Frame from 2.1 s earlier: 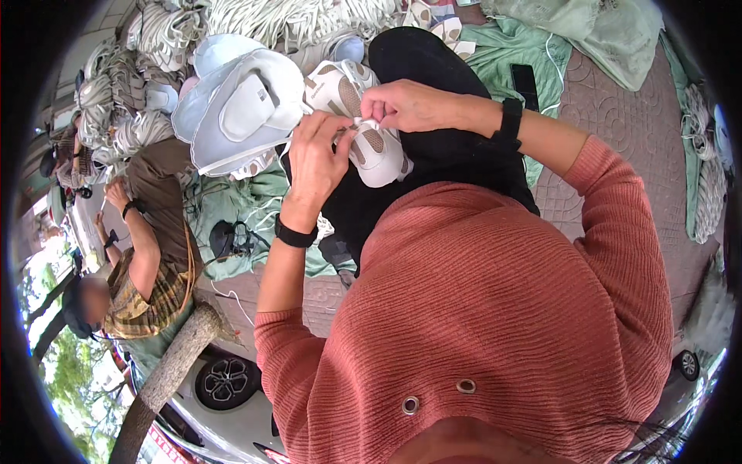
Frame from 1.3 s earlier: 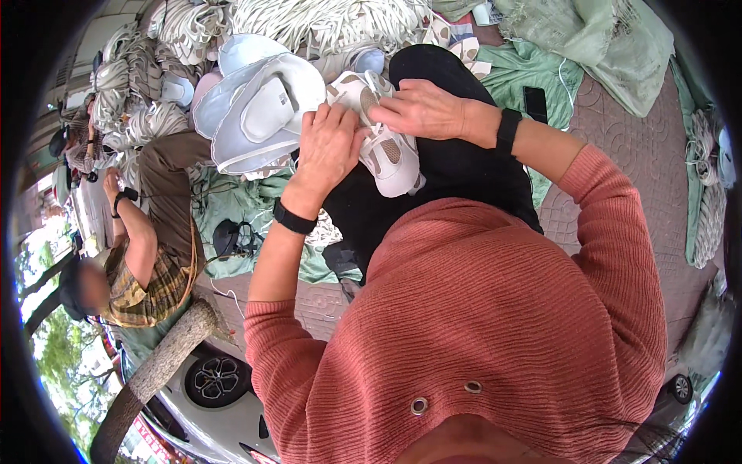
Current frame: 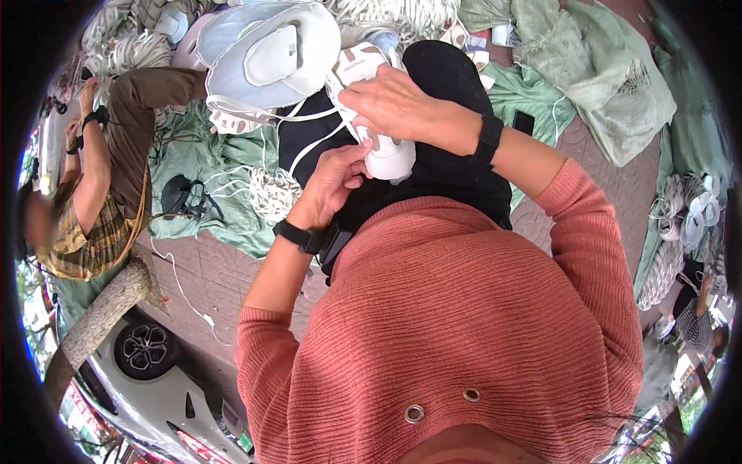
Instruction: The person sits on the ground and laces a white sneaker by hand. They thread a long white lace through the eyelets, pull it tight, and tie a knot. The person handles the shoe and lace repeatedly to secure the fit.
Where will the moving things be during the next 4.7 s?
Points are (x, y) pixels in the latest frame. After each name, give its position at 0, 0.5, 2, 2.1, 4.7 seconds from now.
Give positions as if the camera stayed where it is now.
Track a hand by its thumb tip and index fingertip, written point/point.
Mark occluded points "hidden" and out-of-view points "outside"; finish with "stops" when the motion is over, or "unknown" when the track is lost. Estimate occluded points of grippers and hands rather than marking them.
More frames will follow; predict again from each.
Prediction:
long white shoelace: (343, 123) (339, 104) (404, 107) (396, 111) hidden
left hand: (368, 137)/(372, 153) (374, 149)/(369, 166) (285, 94)/(296, 92) (319, 107)/(317, 102) unknown
right hand: (356, 122)/(356, 107) (354, 93)/(357, 93) (689, 129)/(688, 124) (688, 137)/(686, 132) unknown

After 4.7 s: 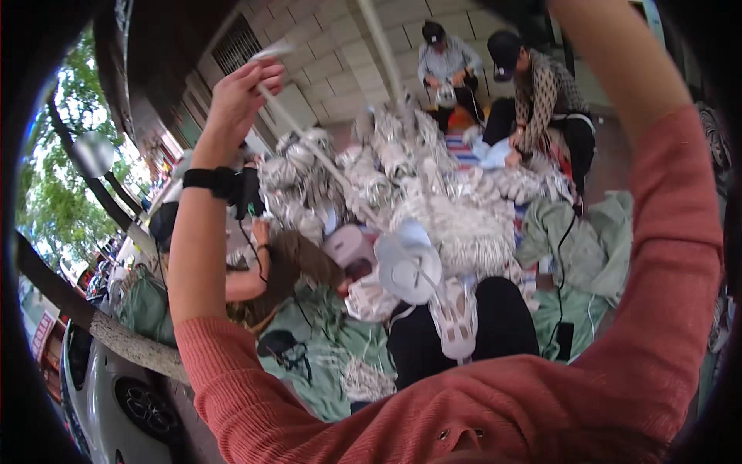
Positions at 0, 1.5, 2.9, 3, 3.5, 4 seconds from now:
white and tan sneaker upper: (454, 319) (454, 319) (456, 331) (457, 331) (456, 335) (457, 320)
long white shoelace: (348, 186) (461, 324) (445, 328) (446, 328) (442, 335) (459, 315)
left hand: (258, 65)/(273, 60) (192, 321)/(189, 323) (437, 328)/(435, 331) (440, 328)/(439, 333) (437, 339)/(432, 329) (449, 333)/(444, 328)

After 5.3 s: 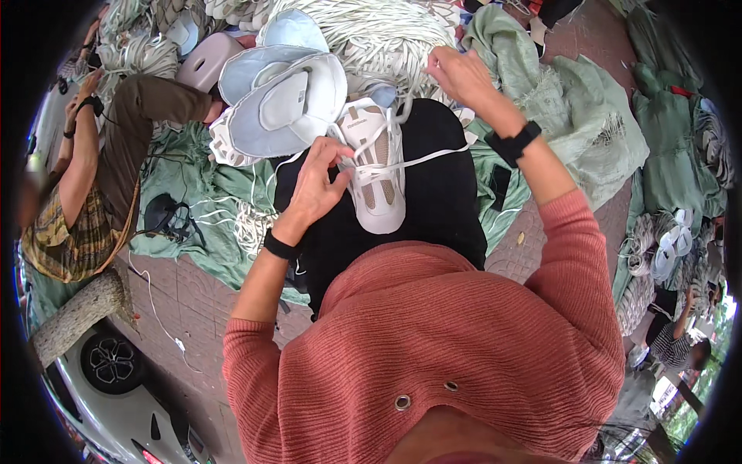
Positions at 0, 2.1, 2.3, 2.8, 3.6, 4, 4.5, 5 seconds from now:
long white shoelace: (374, 169) (365, 171) (379, 172) (386, 170) (386, 172) (376, 169) (315, 158) (311, 156)
left hand: (348, 174)/(351, 156) (302, 182)/(297, 179) (367, 148)/(365, 143) (372, 162)/(377, 154) (372, 160)/(379, 153) (344, 132)/(349, 128) unknown
right hand: (427, 74)/(436, 69) (393, 157)/(394, 161) (400, 177)/(400, 184) (403, 161)/(403, 163) (392, 162)/(385, 126) (398, 174)/(390, 144) (397, 171)/(393, 144) (355, 183)/(344, 177)

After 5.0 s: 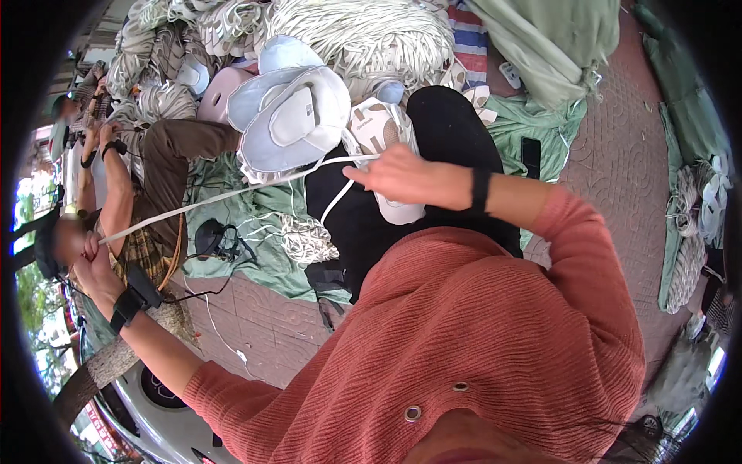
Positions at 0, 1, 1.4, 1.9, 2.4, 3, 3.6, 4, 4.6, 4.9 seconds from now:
white and tan sneaker upper: (385, 148) (391, 161) stops
long white shoelace: (330, 162) (403, 154) (391, 157) (373, 161) (373, 160) (390, 157) (398, 149) (387, 162) (382, 160) (393, 157)
left hand: (80, 239)/(82, 252) (311, 202)/(311, 197) (359, 172)/(358, 171) (365, 164)/(361, 166) (362, 172)/(355, 169) (357, 175)/(353, 171) (373, 163)/(372, 156) (372, 173)/(368, 160) (362, 164)/(356, 158) (365, 168)/(363, 166)
right hand: (376, 180)/(365, 177) (662, 149)/(658, 142) (521, 67)/(508, 59) (379, 153)/(373, 154) (375, 165)/(370, 161) (595, 28)/(587, 10) (512, 60)/(494, 45) (394, 139)/(401, 131) (397, 151)/(398, 141) (395, 116)/(399, 113)

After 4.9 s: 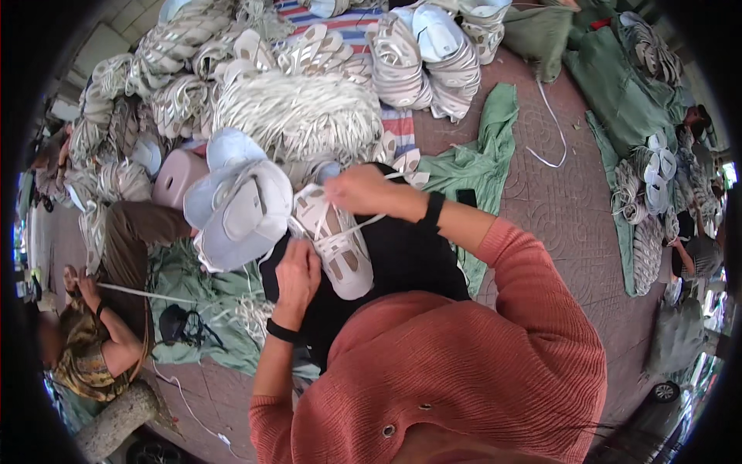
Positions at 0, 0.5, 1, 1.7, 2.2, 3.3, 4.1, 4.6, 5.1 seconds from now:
long white shoelace: (336, 238) (352, 245) (328, 244) (345, 243) (324, 241) (306, 236) (335, 232) (312, 240) (315, 239)
left hand: (312, 252)/(311, 250) (330, 222)/(324, 217) (209, 340)/(210, 340) (329, 232)/(331, 222) (149, 254)/(147, 256) (156, 372)/(158, 373) (298, 255)/(301, 257) (305, 253)/(305, 254) (308, 250)/(307, 256)
right hand: (333, 198)/(338, 195) (365, 240)/(369, 246) (357, 228)/(356, 228) (346, 228)/(347, 229) (351, 224)/(343, 213) (393, 156)/(382, 156) (492, 116)/(484, 117) (315, 226)/(314, 225) (318, 241)/(314, 237)

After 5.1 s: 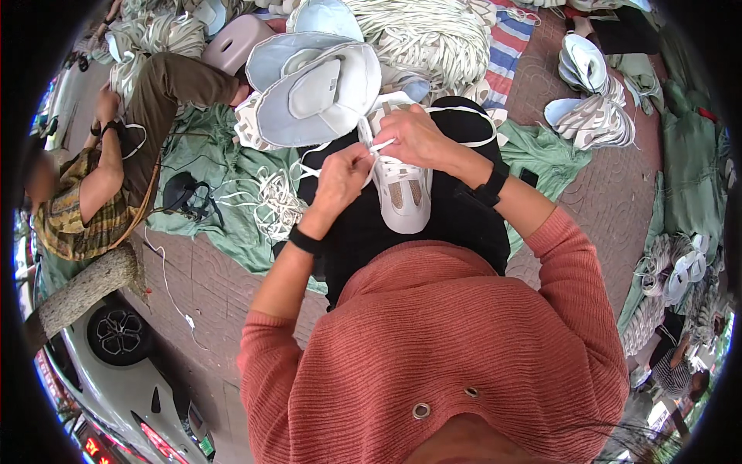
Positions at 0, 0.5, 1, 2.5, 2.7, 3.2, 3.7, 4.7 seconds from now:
long white shoelace: (381, 148) (400, 151) (406, 150) (402, 152) (403, 150) (411, 153) (405, 150) (377, 139)
left hand: (369, 158)/(365, 163) (368, 166)/(364, 161) (364, 179)/(368, 169) (215, 224)/(221, 250) (314, 176)/(312, 183) (402, 148)/(407, 139) (302, 83)/(314, 69) (74, 94)/(84, 84)
right hand: (385, 152)/(381, 147) (491, 62)/(470, 62) (603, 74)/(600, 72) (434, 143)/(431, 154) (433, 147)/(429, 158) (420, 148)/(426, 156) (425, 143)/(422, 121) (415, 163)/(417, 156)

